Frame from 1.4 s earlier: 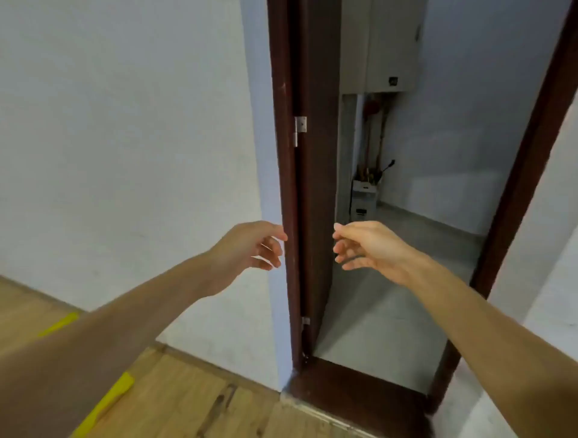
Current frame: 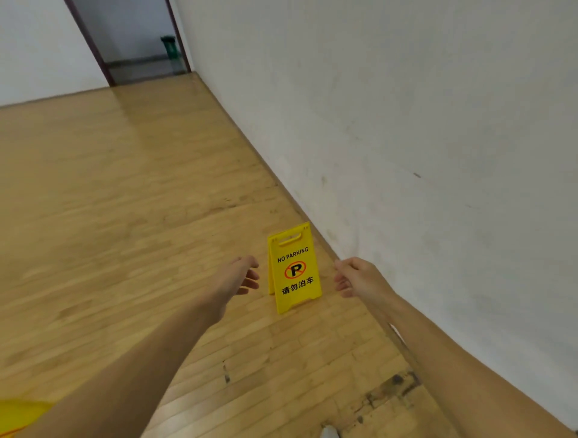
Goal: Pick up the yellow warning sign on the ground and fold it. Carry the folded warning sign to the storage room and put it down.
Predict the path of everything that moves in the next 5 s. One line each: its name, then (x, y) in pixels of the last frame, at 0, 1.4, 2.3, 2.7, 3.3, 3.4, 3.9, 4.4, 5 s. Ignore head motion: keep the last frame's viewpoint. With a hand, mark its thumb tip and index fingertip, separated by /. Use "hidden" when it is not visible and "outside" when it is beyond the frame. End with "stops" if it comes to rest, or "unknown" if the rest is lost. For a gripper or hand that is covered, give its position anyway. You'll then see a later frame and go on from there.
yellow No Parking sign: (294, 268) (294, 268) (293, 275) (277, 273) (205, 295) (186, 308) (89, 415) outside outside
left hand: (255, 264)/(259, 270) (256, 216)/(259, 218) (275, 228)/(273, 237) (256, 225)/(256, 232) (165, 253)/(162, 269) (129, 273)/(129, 290) outside outside outside
right hand: (335, 264)/(333, 272) (295, 206)/(296, 211) (298, 223)/(301, 229) (282, 215)/(291, 222) (201, 232)/(218, 231) (173, 248)/(191, 247) (32, 341)/(58, 342) outside outside

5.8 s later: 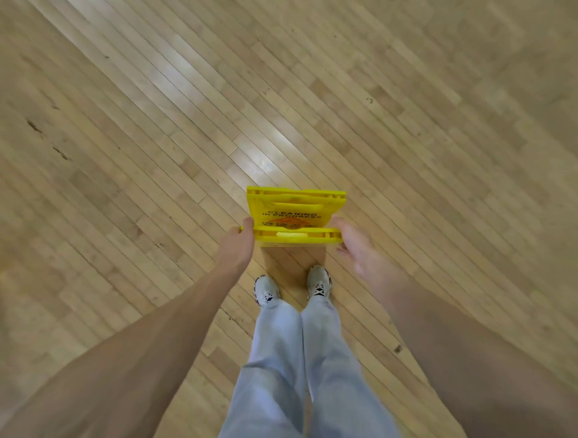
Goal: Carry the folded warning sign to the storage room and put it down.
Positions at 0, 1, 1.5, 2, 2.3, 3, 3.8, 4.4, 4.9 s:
yellow No Parking sign: (294, 237) (304, 227) (294, 253) (181, 374) outside outside outside outside outside
yellow Cleaning in Progress sign: (294, 209) (301, 213) (287, 236) (158, 354) outside outside outside outside outside
left hand: (247, 216)/(253, 238) (254, 212)/(267, 223) (255, 243)/(254, 252) (113, 415)/(134, 402) outside unknown
right hand: (331, 216)/(331, 226) (342, 199)/(340, 208) (322, 214)/(324, 230) (175, 317)/(222, 304) outside outside unknown

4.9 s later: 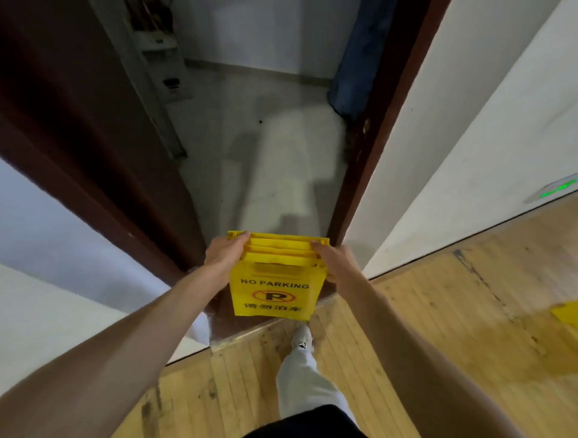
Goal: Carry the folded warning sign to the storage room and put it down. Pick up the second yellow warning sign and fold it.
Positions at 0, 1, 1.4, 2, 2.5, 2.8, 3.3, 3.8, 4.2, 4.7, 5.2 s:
yellow No Parking sign: (275, 286) (269, 125) (275, 87) (332, 67) (370, 72) (380, 79) (379, 110) (373, 138) (376, 144) (376, 142) (359, 113)
yellow Cleaning in Progress sign: (279, 241) (273, 94) (283, 61) (344, 54) (379, 67) (387, 76) (385, 109) (379, 137) (387, 149) (390, 151) (377, 115)
left hand: (249, 226)/(238, 240) (254, 95)/(248, 111) (267, 60)/(261, 73) (334, 53)/(325, 63) (376, 65)/(371, 71) (384, 80)/(385, 86) (390, 112)/(393, 120) (383, 141)/(385, 147) (392, 154)/(392, 160) (401, 150)/(399, 155) (351, 128)/(346, 128)
right hand: (309, 237)/(314, 250) (292, 104)/(295, 117) (301, 73)/(304, 87) (358, 69)/(354, 80) (384, 92)/(375, 103) (380, 101)/(373, 99) (363, 124)/(360, 132) (357, 155)/(356, 152) (361, 166)/(365, 161) (369, 156)/(368, 155) (333, 128)/(331, 135)

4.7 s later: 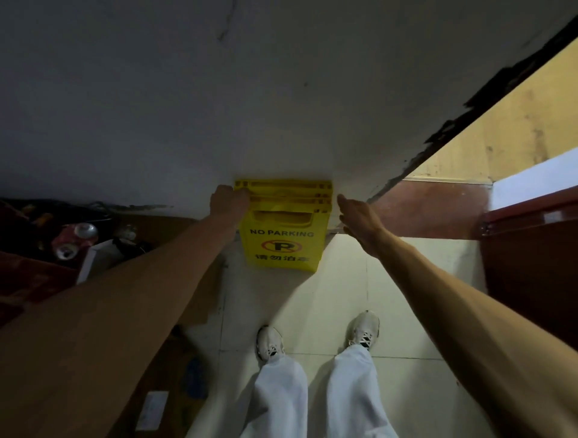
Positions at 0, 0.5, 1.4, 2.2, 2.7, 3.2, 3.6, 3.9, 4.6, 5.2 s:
yellow No Parking sign: (284, 237) (392, 236) hidden hidden hidden hidden hidden hidden hidden hidden
yellow Cleaning in Progress sign: (284, 188) (367, 179) hidden hidden hidden hidden hidden hidden hidden hidden
left hand: (242, 197)/(240, 205) (456, 180)/(469, 185) outside outside outside outside outside outside outside outside
right hand: (337, 195)/(326, 210) (527, 184)/(500, 200) outside outside outside outside outside outside outside outside

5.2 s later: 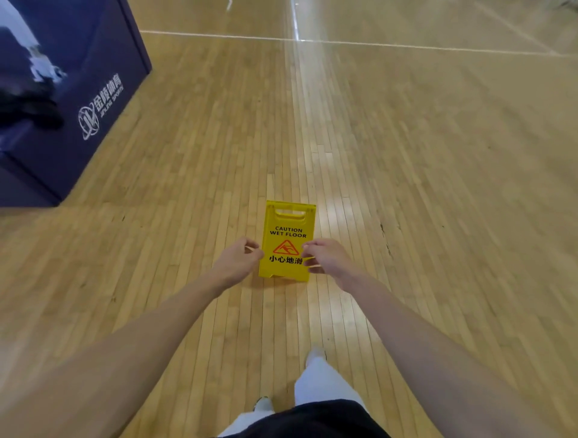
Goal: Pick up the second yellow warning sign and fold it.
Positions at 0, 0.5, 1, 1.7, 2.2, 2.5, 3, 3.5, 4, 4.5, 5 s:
yellow Caution Wet Floor sign: (287, 242) (287, 242) (286, 241) (275, 240) (210, 244) (133, 308) outside outside outside outside outside
left hand: (263, 247)/(259, 244) (287, 185)/(283, 189) (279, 191)/(272, 190) (263, 196)/(258, 205) (178, 215)/(181, 228) (32, 316)/(40, 342) outside outside outside outside outside
right hand: (304, 249)/(299, 250) (322, 191)/(319, 192) (315, 204)/(319, 207) (293, 198)/(295, 200) (222, 196)/(238, 208) (106, 255)/(140, 265) outside outside outside outside outside

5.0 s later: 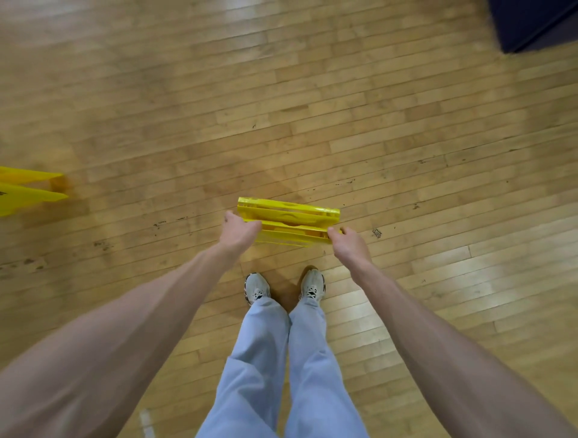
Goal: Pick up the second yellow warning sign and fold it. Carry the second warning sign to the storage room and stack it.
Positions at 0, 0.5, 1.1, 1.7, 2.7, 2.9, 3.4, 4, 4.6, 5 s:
yellow Caution Wet Floor sign: (289, 233) (289, 233) (271, 278) (158, 404) outside outside outside outside outside outside
yellow Danger Keep Distance sign: (289, 212) (288, 211) (274, 246) (184, 296) outside outside outside outside outside outside
left hand: (257, 224)/(236, 215) (259, 225)/(254, 211) (241, 286)/(236, 276) (89, 418)/(101, 421) outside outside outside outside unknown
right hand: (328, 225)/(339, 229) (324, 230)/(322, 220) (302, 264)/(301, 257) (177, 355)/(188, 345) outside outside outside outside unknown

